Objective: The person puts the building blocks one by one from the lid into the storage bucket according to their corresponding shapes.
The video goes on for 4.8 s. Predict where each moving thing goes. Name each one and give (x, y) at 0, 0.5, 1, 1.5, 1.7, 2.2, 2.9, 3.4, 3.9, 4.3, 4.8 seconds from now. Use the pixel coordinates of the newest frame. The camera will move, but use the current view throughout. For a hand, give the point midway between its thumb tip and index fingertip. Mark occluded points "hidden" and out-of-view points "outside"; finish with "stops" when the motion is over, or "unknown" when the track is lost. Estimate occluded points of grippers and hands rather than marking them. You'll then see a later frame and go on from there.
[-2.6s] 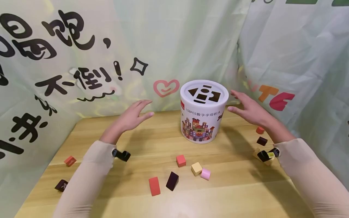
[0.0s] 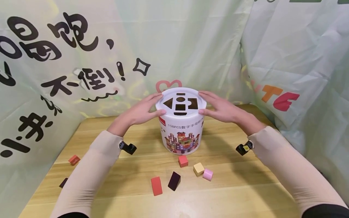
white shape-sorter storage bucket: (181, 122) (175, 124) (173, 125) stops
yellow cube block: (198, 170) (198, 170) (198, 170) (198, 170) (198, 170) (198, 170) (198, 170) (196, 169) (195, 166) (193, 160) (191, 144)
left hand: (167, 102) (160, 105) (158, 106) stops

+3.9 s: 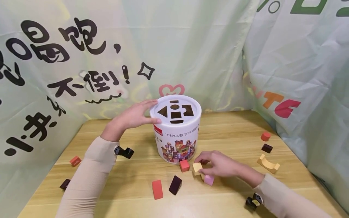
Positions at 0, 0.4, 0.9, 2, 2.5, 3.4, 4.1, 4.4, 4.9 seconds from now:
yellow cube block: (197, 169) (195, 163) (194, 147) (178, 109) (175, 113) hidden hidden hidden hidden
right hand: (200, 169) (198, 162) (196, 147) (181, 108) (178, 112) (183, 113) (199, 125) (203, 140) (209, 159)

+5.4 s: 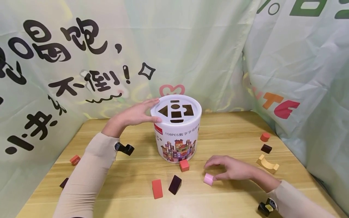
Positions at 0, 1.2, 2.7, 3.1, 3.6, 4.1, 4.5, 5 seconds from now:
pink half-cylinder block: (209, 179) (210, 179) (197, 137) (191, 124) (181, 115) (177, 117) (176, 119) hidden
right hand: (212, 175) (211, 182) (198, 138) (191, 125) (181, 115) (176, 118) (175, 119) (179, 119)

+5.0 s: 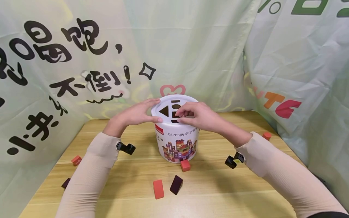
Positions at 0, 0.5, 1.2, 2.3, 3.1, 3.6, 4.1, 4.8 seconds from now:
red cube block: (185, 165) (185, 165) (185, 165) (185, 165) (188, 172) (191, 165) (192, 152) (191, 131)
right hand: (180, 119) (188, 125) (197, 150) (190, 169) (188, 172) (190, 166) (191, 152) (190, 130)

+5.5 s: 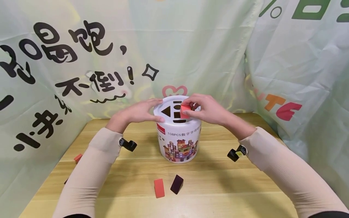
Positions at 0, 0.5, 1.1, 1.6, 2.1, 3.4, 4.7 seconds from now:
right hand: (186, 109) (181, 108) (177, 113) (179, 113) (181, 114) (185, 149) (178, 185)

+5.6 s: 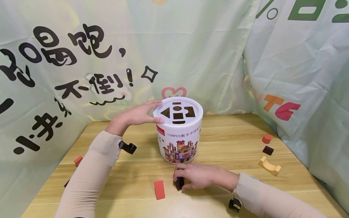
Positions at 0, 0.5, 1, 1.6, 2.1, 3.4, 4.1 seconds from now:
dark purple triangular block: (179, 183) (182, 182) (180, 180) (180, 167) (178, 153) (168, 107) (166, 109)
right hand: (181, 188) (184, 188) (181, 184) (181, 171) (180, 157) (171, 107) (168, 110)

